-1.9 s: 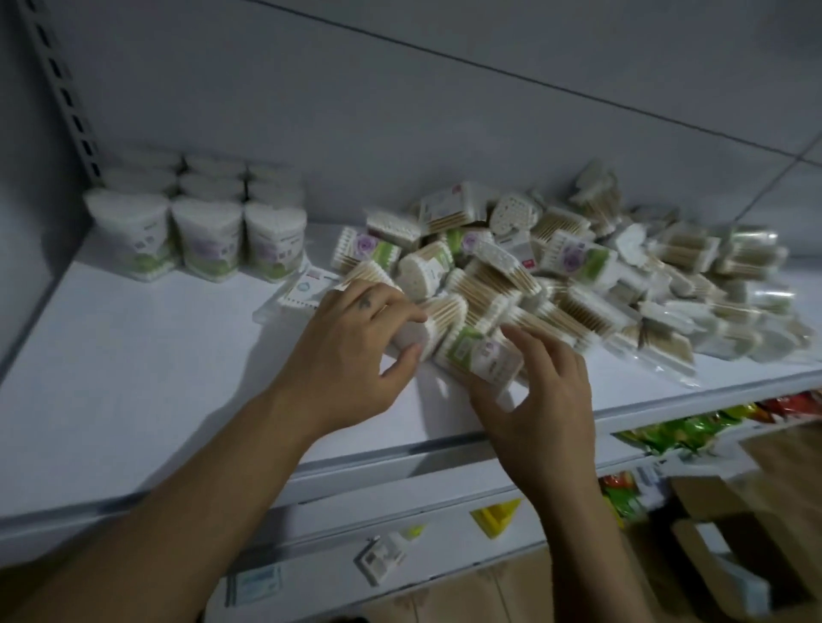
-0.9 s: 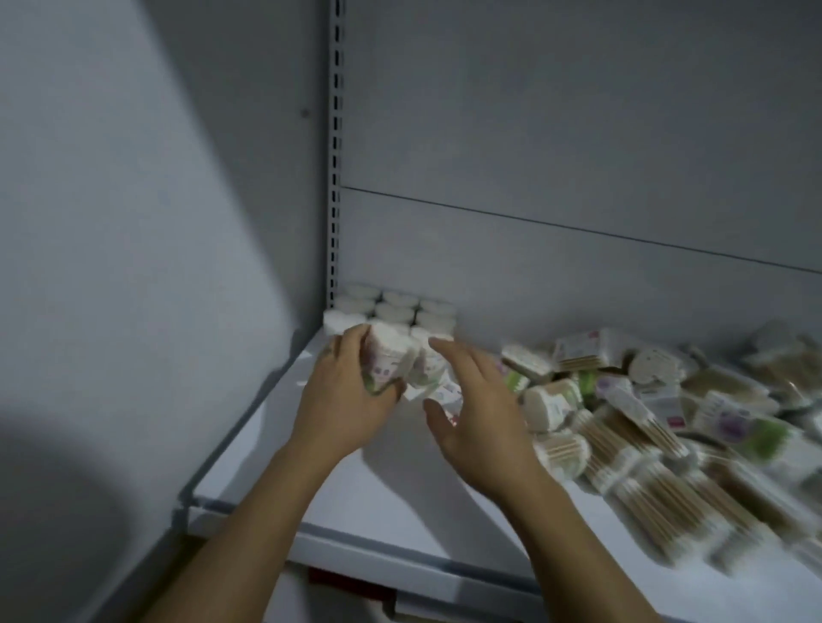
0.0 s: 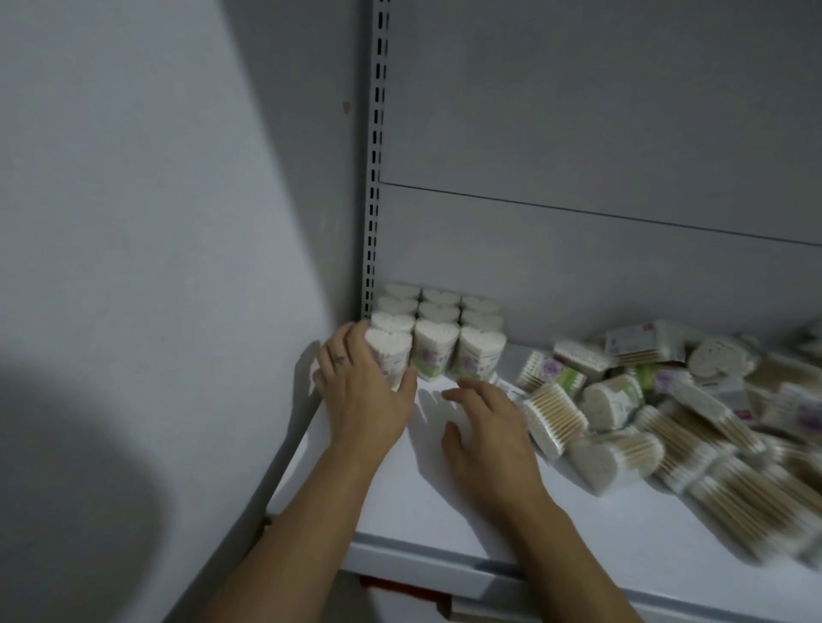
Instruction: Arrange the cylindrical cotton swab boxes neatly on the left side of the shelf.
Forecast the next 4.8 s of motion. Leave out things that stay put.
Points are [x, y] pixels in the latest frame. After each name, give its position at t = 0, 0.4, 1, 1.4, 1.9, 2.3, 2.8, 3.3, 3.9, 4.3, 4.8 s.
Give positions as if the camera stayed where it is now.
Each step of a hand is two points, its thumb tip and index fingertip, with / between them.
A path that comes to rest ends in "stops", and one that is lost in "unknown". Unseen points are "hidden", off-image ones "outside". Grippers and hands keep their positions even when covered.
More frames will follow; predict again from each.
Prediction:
heart-shaped swab box with green label: [616, 460] [619, 455] [590, 428] [490, 375] [423, 375] [423, 371] [428, 364] stops
heart-shaped swab box with green label: [611, 401] [611, 401] [611, 401] [611, 401] [611, 401] [611, 401] [611, 401] [611, 401] [598, 411] [588, 409] [605, 389]
flat clear pack of wooden swabs: [555, 419] [555, 419] [555, 419] [555, 419] [555, 419] [555, 419] [555, 419] [570, 424] [608, 499] stops
flat swab pack with white and red label: [506, 400] [506, 400] [506, 400] [506, 400] [506, 400] [506, 400] [506, 400] [527, 413] [532, 411] [535, 410] [563, 425]
left hand: [410, 369]/[363, 325] [586, 447]/[586, 394] [587, 431]/[587, 400] [486, 355]/[483, 332] [379, 389]/[380, 336] [383, 390]/[386, 347] [384, 391]/[387, 346] [538, 418]/[536, 377] [572, 425]/[564, 421] [540, 418]/[538, 423] [550, 425]/[560, 411]
right hand: [454, 430]/[447, 398] [633, 464]/[644, 409] [624, 449]/[637, 412] [467, 391]/[498, 371] [404, 400]/[451, 339] [414, 416]/[427, 365] [418, 416]/[431, 349] [551, 433]/[575, 384] [606, 430]/[618, 384] [594, 422]/[605, 386] [597, 386]/[619, 376]

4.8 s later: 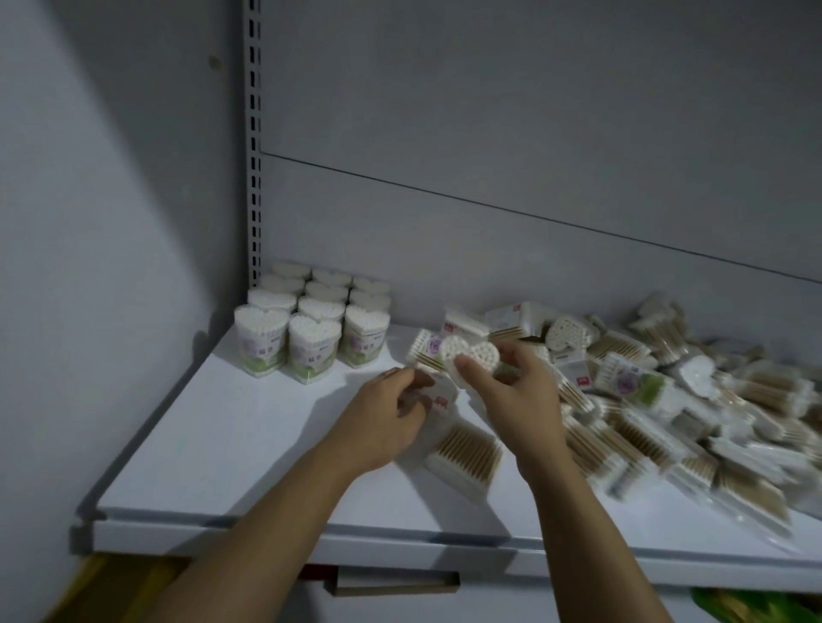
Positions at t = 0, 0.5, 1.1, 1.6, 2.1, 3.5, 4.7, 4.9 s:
heart-shaped swab box with green label: [469, 360] [386, 364] [366, 362] [363, 342] [364, 351] stops
heart-shaped swab box with green label: [430, 349] [430, 349] [430, 349] [430, 349] [432, 350] [233, 375] [253, 357] [256, 354]
flat swab pack with white and red label: [434, 396] [421, 397] [403, 399] stops
left hand: [422, 396]/[433, 382] [374, 377]/[366, 327] [301, 395]/[298, 331] [307, 395]/[305, 334] [347, 412]/[357, 386] [268, 385]/[241, 336] [268, 373]/[211, 316] [295, 383]/[278, 333]
right hand: [457, 355]/[481, 348] [369, 354]/[390, 346] [344, 394]/[365, 342] [352, 383]/[373, 323] [432, 361]/[449, 342] [237, 419]/[272, 345] [280, 403]/[290, 354] [371, 407]/[387, 357]

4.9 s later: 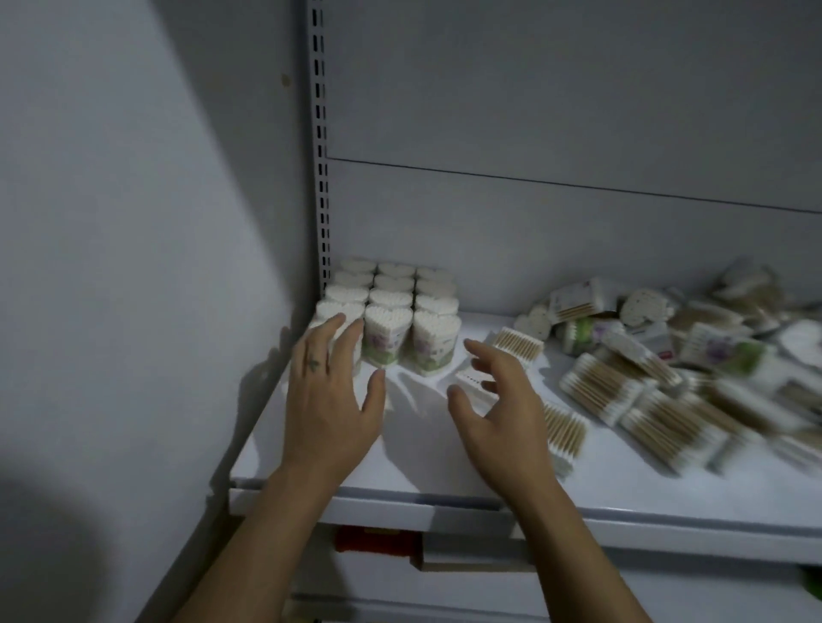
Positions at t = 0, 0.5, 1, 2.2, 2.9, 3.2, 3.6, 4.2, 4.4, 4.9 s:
heart-shaped swab box with green label: [534, 322] [534, 322] [533, 315] [499, 318] [393, 365] [396, 365] [378, 356] [385, 350] stops
heart-shaped swab box with green label: [601, 388] [601, 388] [601, 388] [601, 388] [601, 388] [601, 388] [601, 388] [601, 388] [601, 388] [627, 393]
left hand: [379, 367]/[358, 322] [564, 365]/[554, 335] [550, 326]/[522, 308] [528, 312]/[504, 286] [356, 371]/[329, 327] [354, 376]/[339, 336] [351, 373]/[343, 336] [372, 372]/[356, 330] [479, 371]/[472, 338] [620, 409]/[607, 343]
right hand: [451, 386]/[462, 338] [592, 414]/[607, 370] [596, 392]/[585, 371] [485, 342]/[511, 284] [389, 389]/[409, 336] [374, 396]/[390, 352] [374, 401]/[380, 341] [418, 393]/[434, 329] [522, 387]/[535, 341] [658, 415]/[648, 374]

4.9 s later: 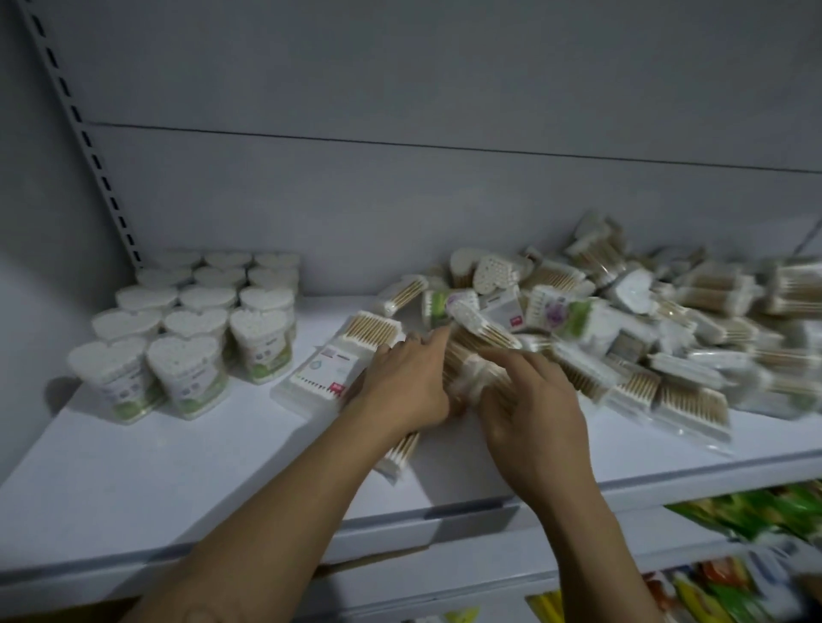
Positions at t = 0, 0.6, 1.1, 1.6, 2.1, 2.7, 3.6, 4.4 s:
heart-shaped swab box with green label: [473, 371] [316, 342] [250, 362] [255, 369] [248, 367] [256, 374] stops
clear heart-shaped swab box: [515, 404] [515, 404] [515, 404] [515, 404] [515, 404] [515, 404] [503, 408] [433, 373]
left hand: [466, 390]/[454, 320] [289, 289]/[307, 345] [161, 397]/[156, 360] [173, 415]/[161, 357] [176, 414]/[160, 353] [220, 402]/[200, 345] [550, 431]/[528, 360] [451, 382]/[446, 336]
right hand: [490, 395]/[480, 353] [301, 361]/[309, 298] [229, 377]/[260, 330] [219, 388]/[253, 328] [222, 413]/[237, 347] [286, 385]/[292, 311] [553, 419]/[540, 386] [513, 396]/[504, 348]

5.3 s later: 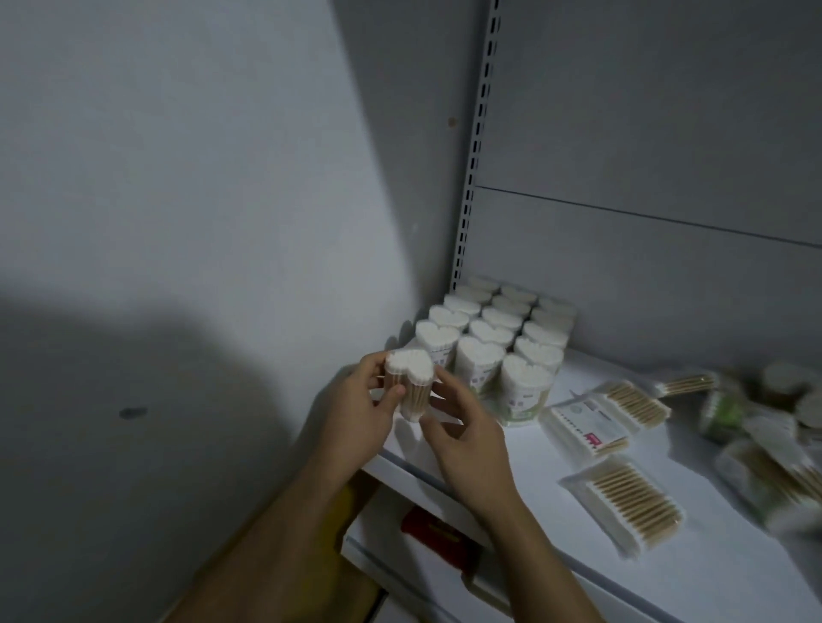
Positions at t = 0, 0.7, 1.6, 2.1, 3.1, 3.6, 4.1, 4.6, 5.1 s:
clear heart-shaped swab box: outside outside outside [705, 513] [458, 395] [460, 395] [451, 395] stops
clear heart-shaped swab box: [764, 486] [764, 486] [764, 486] [764, 486] [764, 486] [764, 486] [777, 496] [791, 506] [762, 463]
left hand: [404, 384]/[398, 355] [486, 404]/[476, 368] outside [762, 458]/[730, 461] [414, 377]/[416, 356] [419, 381]/[424, 351] [707, 497]/[709, 464] outside/[772, 443] outside/[754, 420]
right hand: [423, 413]/[430, 365] [513, 447]/[527, 399] outside [784, 560]/[810, 475] [452, 392]/[478, 386] [455, 407]/[478, 372] [721, 507]/[761, 464] outside outside

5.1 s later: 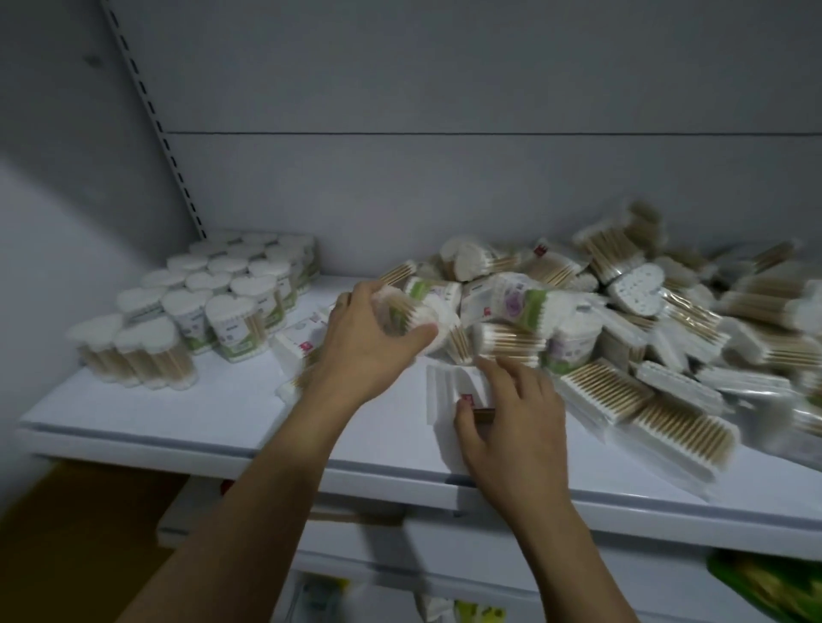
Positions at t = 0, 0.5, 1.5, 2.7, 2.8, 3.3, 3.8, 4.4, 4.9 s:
clear heart-shaped swab box: [408, 317] [306, 375] [178, 336] [201, 345] stops
heart-shaped swab box with green and purple label: [434, 295] [434, 295] [434, 295] [434, 295] [434, 295] [426, 306] [419, 312] [422, 261] [336, 255]
left hand: [439, 325]/[391, 285] [304, 327]/[324, 344] [158, 344]/[152, 294] [159, 342]/[175, 320] [200, 337]/[215, 316] [384, 315]/[374, 285] [406, 321]/[421, 267] [391, 306]/[359, 248] [383, 314]/[377, 288]
right hand: [468, 402]/[481, 366] [291, 385]/[307, 306] [166, 362]/[189, 313] [213, 360]/[239, 306] [247, 357]/[268, 303] [388, 309]/[394, 273] [414, 311]/[423, 260] [396, 254]/[419, 220] [317, 254]/[330, 235]

